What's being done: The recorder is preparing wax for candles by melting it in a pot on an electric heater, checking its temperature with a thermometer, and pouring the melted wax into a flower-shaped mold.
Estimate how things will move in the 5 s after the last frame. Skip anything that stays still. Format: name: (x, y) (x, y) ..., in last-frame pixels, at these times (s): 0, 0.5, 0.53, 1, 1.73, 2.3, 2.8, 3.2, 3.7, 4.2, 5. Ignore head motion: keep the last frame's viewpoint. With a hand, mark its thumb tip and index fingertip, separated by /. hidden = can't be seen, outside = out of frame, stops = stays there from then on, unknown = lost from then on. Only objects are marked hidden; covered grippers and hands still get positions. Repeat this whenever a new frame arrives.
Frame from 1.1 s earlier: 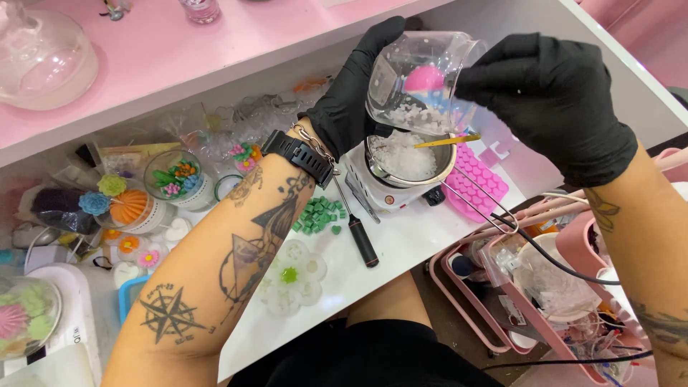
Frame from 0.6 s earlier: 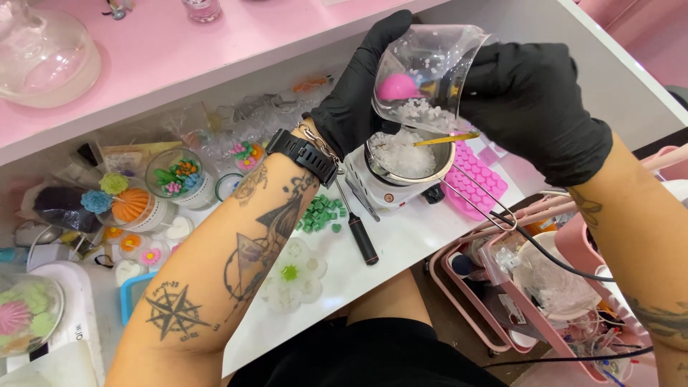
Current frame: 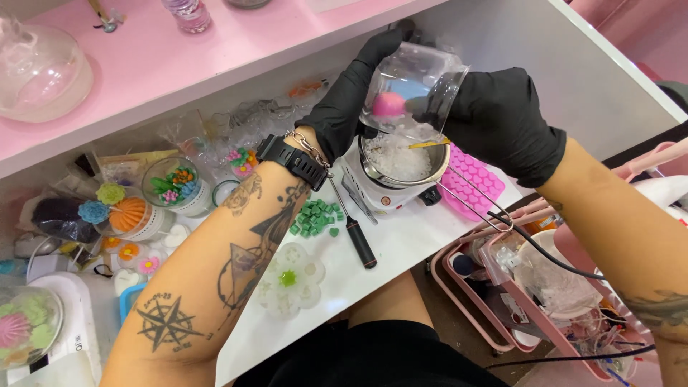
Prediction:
pink spoon: (389, 105) (390, 93) (389, 99) (385, 111) (397, 116) (392, 109) (413, 110) (408, 115) (403, 103) (409, 104) (415, 114)
left hand: (387, 40)/(405, 42) (381, 37)/(412, 52) (383, 38)/(407, 50) (392, 53)/(403, 42) (386, 49)/(393, 49) (387, 52)/(397, 42) (388, 55)/(396, 49) (384, 48)/(390, 46) (393, 54)/(381, 40) (400, 60)/(372, 43) (387, 51)/(386, 40)
right hand: (428, 109)/(446, 106) (421, 96)/(435, 92) (420, 102)/(432, 96) (418, 122)/(435, 123) (423, 123)/(432, 117) (415, 126)/(413, 112) (444, 135)/(437, 121) (442, 132)/(424, 118) (436, 122)/(423, 113) (450, 125)/(430, 117) (446, 132)/(437, 116)

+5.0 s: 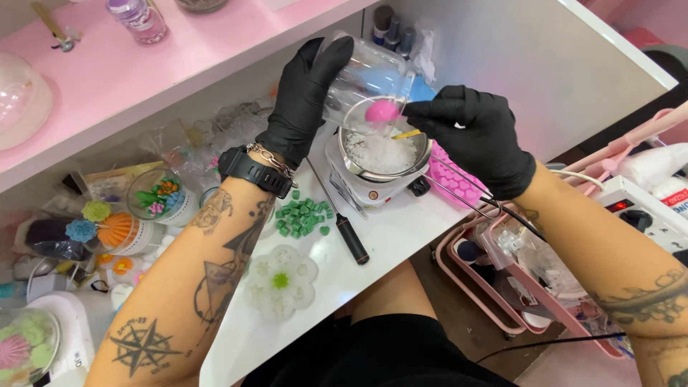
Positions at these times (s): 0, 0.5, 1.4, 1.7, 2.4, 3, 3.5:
clear plastic container: (369, 86) (372, 90) (375, 89) (375, 93) (371, 91) (366, 92) (340, 93)
pink spoon: (383, 112) (388, 127) (386, 125) (379, 127) (372, 127) (388, 127) (401, 115)
left hand: (343, 51)/(348, 40) (351, 59)/(357, 47) (362, 64)/(357, 50) (366, 64)/(358, 51) (358, 64)/(353, 51) (351, 62)/(335, 48) (312, 68)/(316, 48)
right hand: (416, 127)/(405, 112) (425, 131)/(413, 116) (424, 130)/(410, 122) (417, 132)/(406, 121) (416, 127)/(410, 114) (422, 134)/(404, 126) (436, 133)/(418, 122)

